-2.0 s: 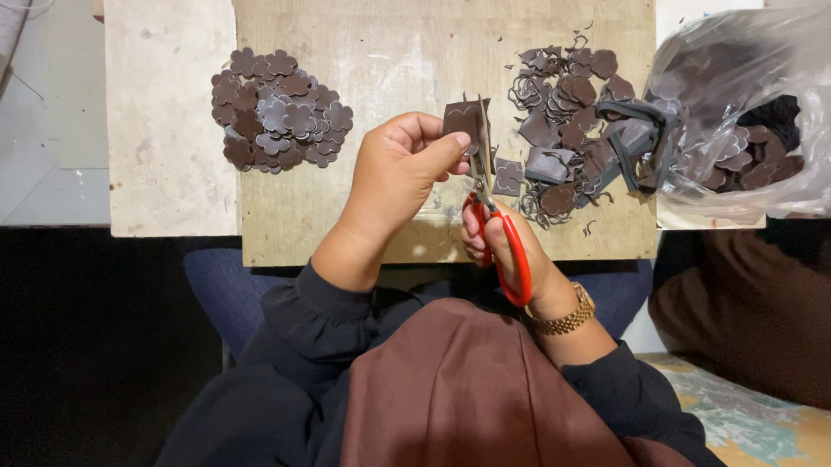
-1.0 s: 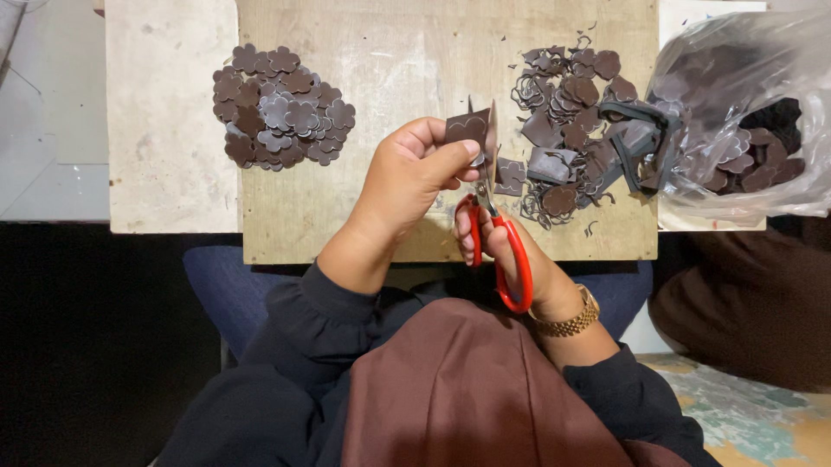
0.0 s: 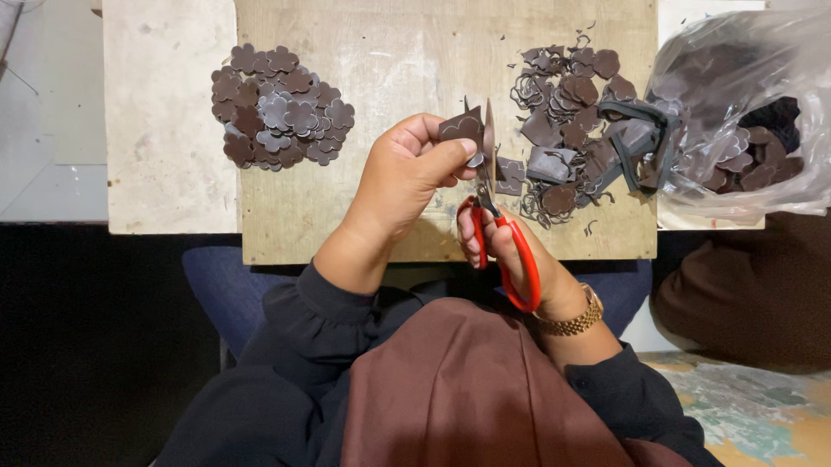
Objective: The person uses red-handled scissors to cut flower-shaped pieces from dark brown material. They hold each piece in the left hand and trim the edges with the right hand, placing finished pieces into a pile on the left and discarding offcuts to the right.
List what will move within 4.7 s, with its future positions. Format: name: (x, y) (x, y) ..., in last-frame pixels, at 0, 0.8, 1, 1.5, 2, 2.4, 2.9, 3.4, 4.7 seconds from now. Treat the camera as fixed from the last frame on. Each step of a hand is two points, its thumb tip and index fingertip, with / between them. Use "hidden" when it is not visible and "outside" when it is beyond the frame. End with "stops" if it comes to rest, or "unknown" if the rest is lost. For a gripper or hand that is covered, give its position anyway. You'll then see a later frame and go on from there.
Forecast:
dark brown flower-pattern piece: (464, 134) (472, 143) (470, 143) (469, 142) (471, 149) (478, 150) (476, 149) (476, 146) (445, 137)
left hand: (466, 143)/(464, 139) (474, 153)/(474, 150) (472, 151)/(470, 148) (469, 150)/(469, 149) (473, 153)/(475, 154) (480, 151)/(478, 155) (476, 150)/(476, 155) (474, 147)/(476, 151) (449, 138)/(450, 138)
right hand: (499, 231)/(467, 240) (507, 226)/(459, 233) (511, 223)/(460, 233) (505, 227)/(467, 232) (501, 226)/(472, 233) (498, 219)/(470, 225) (503, 217)/(473, 231) (499, 215)/(475, 231) (481, 221)/(470, 239)

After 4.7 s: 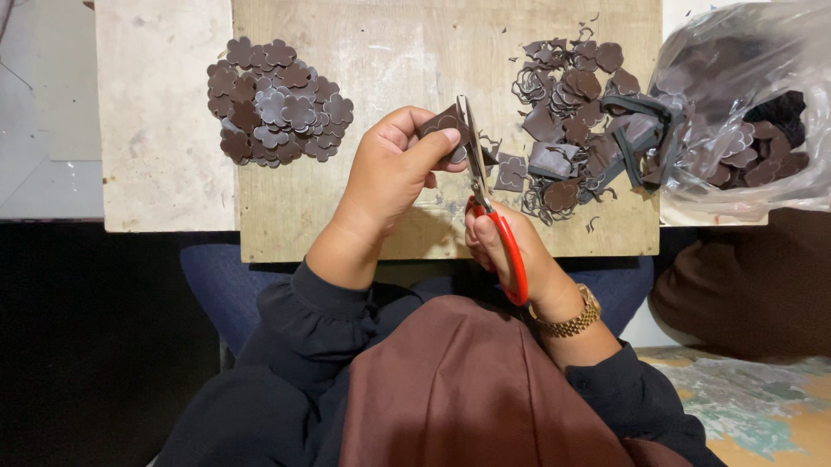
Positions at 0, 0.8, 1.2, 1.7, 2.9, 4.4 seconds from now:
left hand: (450, 133)/(450, 133) (454, 139)/(452, 142) (448, 135)/(447, 134) (456, 144)/(455, 133) (459, 148)/(455, 137) (463, 151)/(462, 161)
right hand: (482, 218)/(470, 236) (489, 217)/(476, 238) (485, 220)/(474, 242) (488, 226)/(462, 235) (492, 232)/(459, 237) (501, 229)/(478, 235)

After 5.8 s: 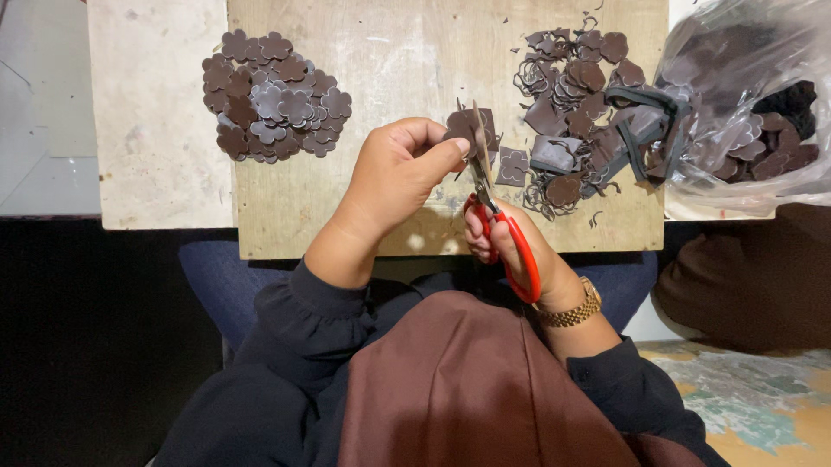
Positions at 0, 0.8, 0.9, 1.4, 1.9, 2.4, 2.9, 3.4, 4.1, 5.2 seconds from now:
dark brown flower-pattern piece: (466, 132) (470, 143) (470, 142) (468, 138) (477, 146) (474, 145) (467, 143) (459, 140) (444, 128) (453, 136)
left hand: (459, 146)/(458, 156) (468, 154)/(467, 154) (469, 152)/(467, 152) (467, 144)/(468, 139) (477, 153)/(477, 149) (476, 150)/(474, 151) (464, 144)/(467, 143) (458, 139)/(460, 140) (447, 129)/(446, 124) (462, 144)/(453, 138)
right hand: (498, 224)/(476, 234) (516, 237)/(468, 238) (514, 241)/(467, 237) (506, 234)/(463, 226) (512, 228)/(466, 201) (501, 216)/(476, 227) (498, 220)/(481, 234) (492, 222)/(479, 236) (481, 216)/(474, 238) (493, 224)/(465, 232)

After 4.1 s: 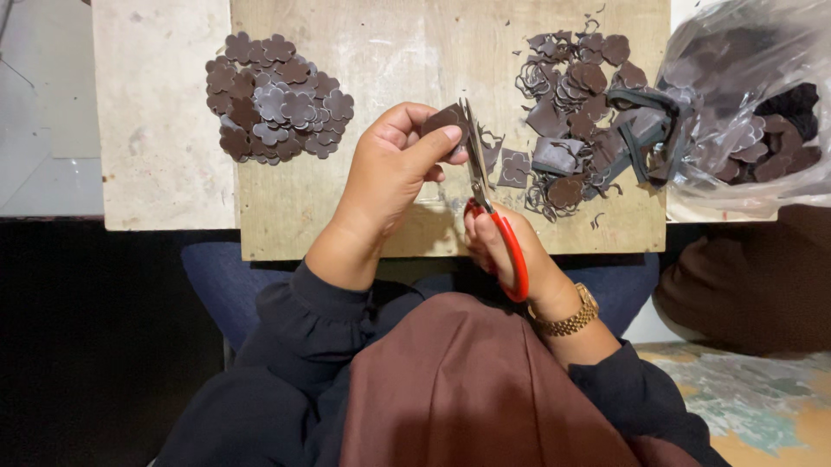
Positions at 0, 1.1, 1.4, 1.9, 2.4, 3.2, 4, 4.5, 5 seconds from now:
dark brown flower-pattern piece: (447, 130) (455, 138) (456, 137) (455, 138) (453, 137) (446, 139) (451, 139) (451, 138) (455, 145)
left hand: (450, 131)/(449, 126) (464, 146)/(455, 140) (461, 146)/(451, 142) (461, 145)/(454, 141) (460, 147)/(452, 141) (457, 149)/(445, 118) (459, 152)/(442, 118) (455, 149)/(438, 121) (460, 156)/(443, 127)
right hand: (483, 217)/(475, 240) (495, 226)/(467, 234) (492, 234)/(466, 234) (492, 228)/(466, 235) (490, 223)/(475, 240) (487, 228)/(475, 239) (493, 232)/(471, 240) stops

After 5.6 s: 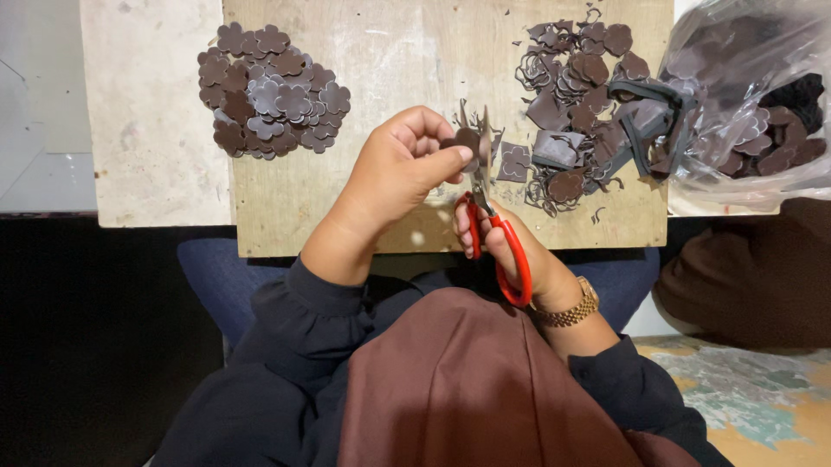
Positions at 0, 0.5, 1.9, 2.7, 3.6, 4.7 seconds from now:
dark brown flower-pattern piece: (462, 145) (464, 142) (469, 141) (448, 139) (439, 130) (446, 129)
left hand: (461, 151)/(454, 143) (461, 146)/(461, 142) (468, 147)/(464, 147) (455, 138)/(456, 138) (444, 129)/(445, 129) (451, 139)/(437, 120)
right hand: (496, 232)/(459, 229) (496, 236)/(461, 237) (490, 218)/(470, 227) (486, 220)/(471, 235) (476, 217)/(471, 235) (479, 228)/(451, 223)

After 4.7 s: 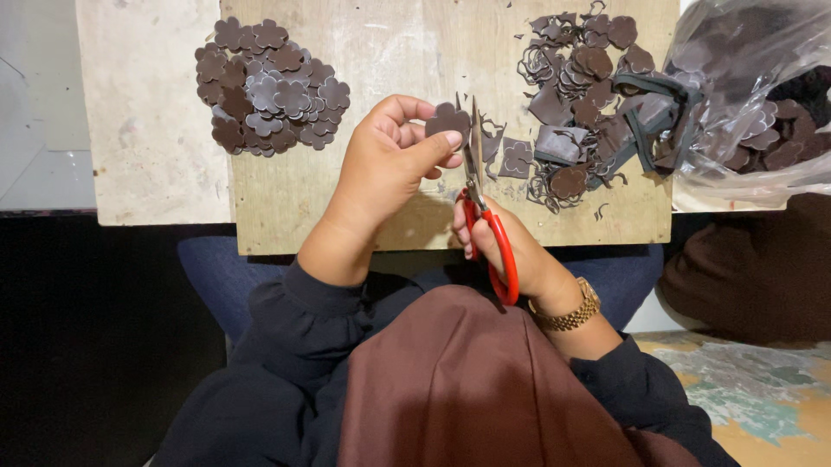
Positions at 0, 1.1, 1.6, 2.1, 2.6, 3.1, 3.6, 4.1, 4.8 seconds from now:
dark brown flower-pattern piece: (447, 125) (447, 124) (447, 128) (447, 128) (450, 134) (455, 140) (455, 142) (462, 142) (466, 136)
left hand: (452, 135)/(438, 116) (450, 133)/(435, 113) (453, 142)/(434, 117) (450, 138)/(430, 118) (457, 147)/(438, 124) (456, 152)/(447, 145) (459, 151)/(448, 142) (460, 146)/(461, 148) (468, 139)/(458, 145)
right hand: (480, 225)/(453, 220) (486, 218)/(473, 234) (484, 220)/(469, 232) (486, 219)/(473, 233) (489, 223)/(466, 230) (488, 231)/(460, 227) (486, 223)/(461, 226) (492, 219)/(465, 228) (487, 210)/(467, 224)

